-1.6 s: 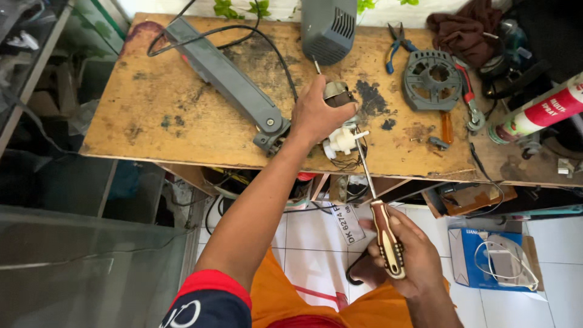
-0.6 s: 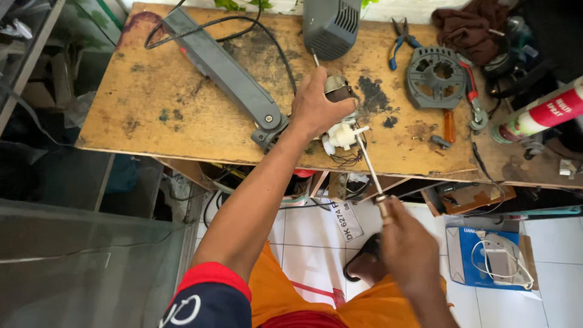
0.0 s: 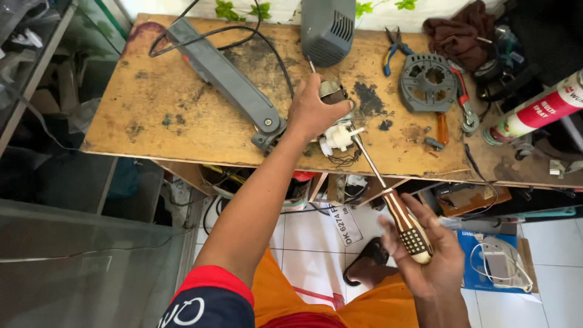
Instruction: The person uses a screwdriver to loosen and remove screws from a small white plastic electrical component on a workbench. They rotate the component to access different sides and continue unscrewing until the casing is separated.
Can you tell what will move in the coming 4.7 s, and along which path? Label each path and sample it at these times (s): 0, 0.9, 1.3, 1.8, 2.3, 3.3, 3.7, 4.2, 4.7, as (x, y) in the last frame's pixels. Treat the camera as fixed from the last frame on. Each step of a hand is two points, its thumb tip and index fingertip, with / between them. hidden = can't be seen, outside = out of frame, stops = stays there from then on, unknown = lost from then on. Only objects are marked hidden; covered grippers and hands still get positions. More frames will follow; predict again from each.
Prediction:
brown and cream handled screwdriver: (389, 194) (393, 198) (379, 200) (401, 198) (407, 115) (389, 116) stops
long orange-handled screwdriver: (442, 115) (442, 115) (442, 115) (442, 115) (442, 115) (459, 169) (449, 221) (371, 220) (367, 218)
left hand: (350, 103)/(325, 80) (358, 105)/(332, 77) (365, 104)/(333, 83) (357, 98)/(326, 75) (355, 102)/(325, 88) (333, 84)/(314, 75) (332, 85)/(314, 73) (331, 82)/(321, 95) (331, 81)/(321, 96)
right hand: (431, 219)/(404, 199) (426, 228)/(403, 211) (388, 230)/(380, 204) (399, 235)/(404, 209) (396, 138)/(402, 119) (464, 180)/(464, 161) (452, 240)/(456, 214) (381, 243)/(377, 218) (377, 237)/(373, 213)

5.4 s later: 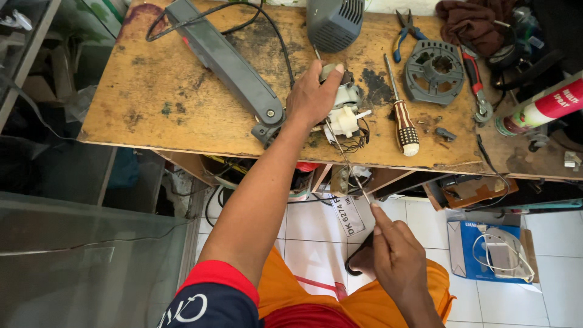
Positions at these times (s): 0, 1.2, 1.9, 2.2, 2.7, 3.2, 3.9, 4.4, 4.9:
long orange-handled screwdriver: (369, 201) (374, 199) (377, 207) (377, 197) (375, 208) (376, 187) (383, 185) (390, 208) (386, 186)
left hand: (339, 67)/(328, 82) (338, 67)/(328, 83) (339, 69)/(327, 85) (339, 74)/(329, 64) (342, 71)/(331, 81) (341, 74)/(332, 81) (340, 71)/(327, 66) (336, 67)/(326, 71) (335, 66)/(314, 52)
right hand: (378, 231)/(376, 206) (390, 233)/(384, 205) (391, 226)/(381, 202) (387, 225)/(385, 199) (389, 220)/(368, 202) (386, 219)/(381, 186) (398, 222)/(392, 187) (400, 224)/(389, 188) (392, 218)/(389, 186)

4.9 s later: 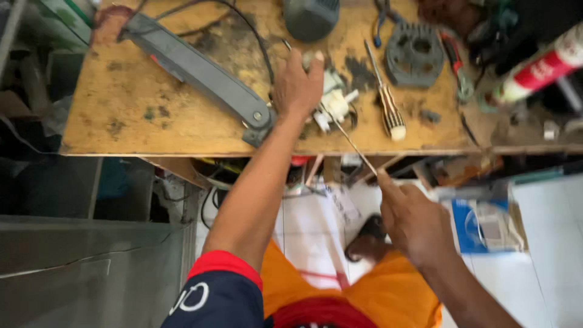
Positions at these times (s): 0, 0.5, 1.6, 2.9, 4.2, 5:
long orange-handled screwdriver: (375, 174) (384, 190) (381, 192) (374, 193) (372, 175) (374, 186)
left hand: (318, 59)/(296, 46) (318, 59)/(309, 68) (316, 61)/(304, 60) (315, 62)/(301, 56) (316, 60)/(308, 69) (312, 63)/(305, 65)
right hand: (384, 206)/(380, 175) (404, 196)/(386, 178) (392, 211)/(382, 175) (388, 202)/(372, 184) (385, 202)/(376, 174) (382, 197)/(373, 180)

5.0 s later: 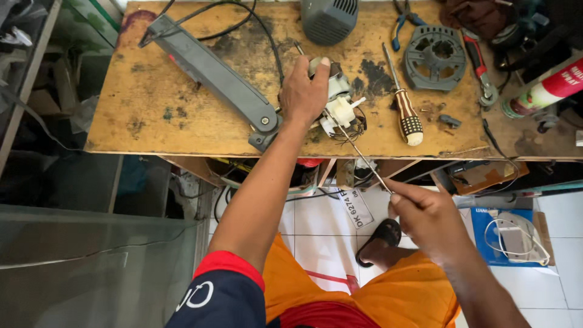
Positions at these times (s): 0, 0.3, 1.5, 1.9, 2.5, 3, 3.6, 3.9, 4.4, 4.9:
long orange-handled screwdriver: (386, 188) (383, 177) (388, 197) (383, 195) (378, 183) (377, 192) (376, 179) (380, 190) (372, 182) (372, 174)
left hand: (324, 61)/(317, 63) (324, 60)/(312, 66) (321, 60)/(313, 61) (323, 60)/(311, 57) (322, 64)/(299, 54) (317, 60)/(315, 72) (318, 62)/(314, 65) (316, 62)/(300, 50) (315, 63)/(312, 57) (315, 59)/(308, 51)
right hand: (394, 199)/(386, 181) (391, 223)/(390, 178) (395, 212)/(383, 188) (391, 205)/(379, 186) (388, 212)/(383, 182) (387, 198)/(374, 181) (390, 206)/(381, 174) (384, 198)/(366, 181) (375, 190)/(359, 176) (376, 186)/(365, 166)

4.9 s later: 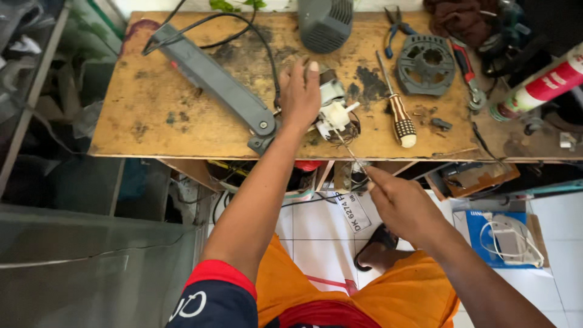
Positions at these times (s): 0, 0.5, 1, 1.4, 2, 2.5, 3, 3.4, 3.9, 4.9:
fan motor with white plastic gearbox: (328, 92) (324, 94) (324, 94) (328, 91) (330, 95) (329, 91) (327, 92) (331, 98) (332, 97) (315, 93)
long orange-handled screwdriver: (368, 175) (366, 181) (365, 203) (363, 202) (373, 200) (366, 200) (366, 192) (362, 210) (379, 216) (356, 209)
left hand: (313, 68)/(306, 61) (344, 133)/(346, 143) (305, 94)/(302, 123) (335, 60)/(315, 58) (333, 66)/(317, 72) (332, 64)/(306, 62) (335, 65)/(310, 60) (367, 89)/(323, 62) (353, 87)/(316, 52) (320, 96)/(299, 66)
right hand: (371, 186)/(361, 168) (369, 186)/(354, 179) (375, 214)/(362, 198) (373, 214)/(359, 193) (382, 213)/(373, 193) (367, 213)/(363, 193) (369, 210)/(367, 187) (365, 225)/(362, 202) (386, 229)/(375, 205) (363, 223)/(355, 200)

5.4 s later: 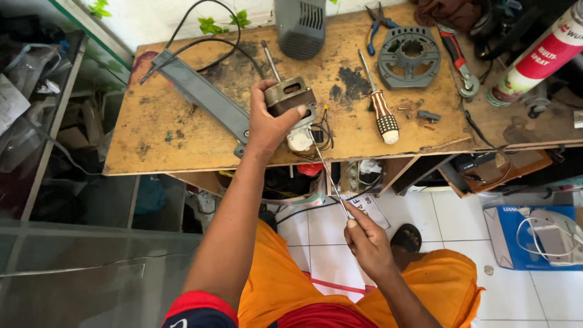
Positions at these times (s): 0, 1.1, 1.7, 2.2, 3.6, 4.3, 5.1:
long orange-handled screwdriver: (346, 211) (337, 213) (334, 213) (337, 209) (362, 202) (364, 192) (365, 186)
left hand: (301, 109)/(277, 87) (301, 103)/(277, 90) (302, 102)/(278, 89) (307, 98)/(284, 87) (304, 88)/(278, 86) (310, 88)/(279, 72) (307, 89)/(278, 75)
right hand: (350, 222)/(345, 201) (340, 226)/(336, 205) (338, 224)/(334, 205) (342, 223)/(339, 203) (371, 211)/(353, 204) (369, 206)/(368, 188) (370, 202)/(368, 181)

